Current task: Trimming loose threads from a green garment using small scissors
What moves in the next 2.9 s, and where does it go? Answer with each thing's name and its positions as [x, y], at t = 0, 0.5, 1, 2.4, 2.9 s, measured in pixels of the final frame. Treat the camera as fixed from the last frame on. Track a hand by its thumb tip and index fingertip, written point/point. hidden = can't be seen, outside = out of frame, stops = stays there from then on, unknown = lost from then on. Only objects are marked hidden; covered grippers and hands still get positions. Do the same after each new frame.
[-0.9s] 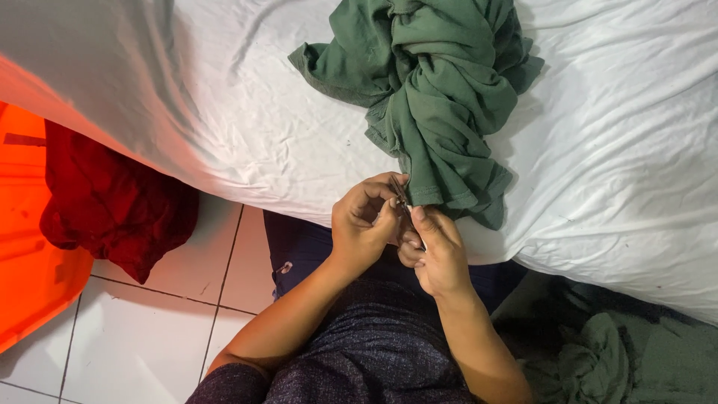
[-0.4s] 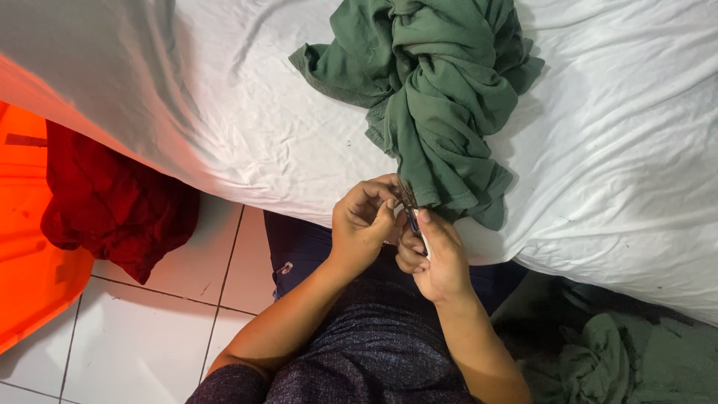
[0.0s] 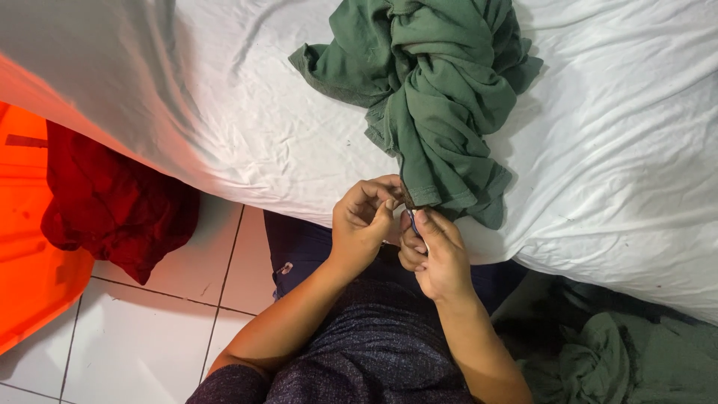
small thread snip scissors: [412, 215] [424, 231] [424, 231] [408, 236] [403, 222]
left hand: [392, 198]/[395, 200] [396, 200]/[393, 181] [406, 198]/[400, 181] [388, 194]/[390, 199] [385, 197]/[386, 201]
right hand: [420, 212]/[401, 225] [433, 226]/[406, 232] [433, 228]/[406, 234] [416, 231]/[393, 240] [410, 224]/[395, 240]

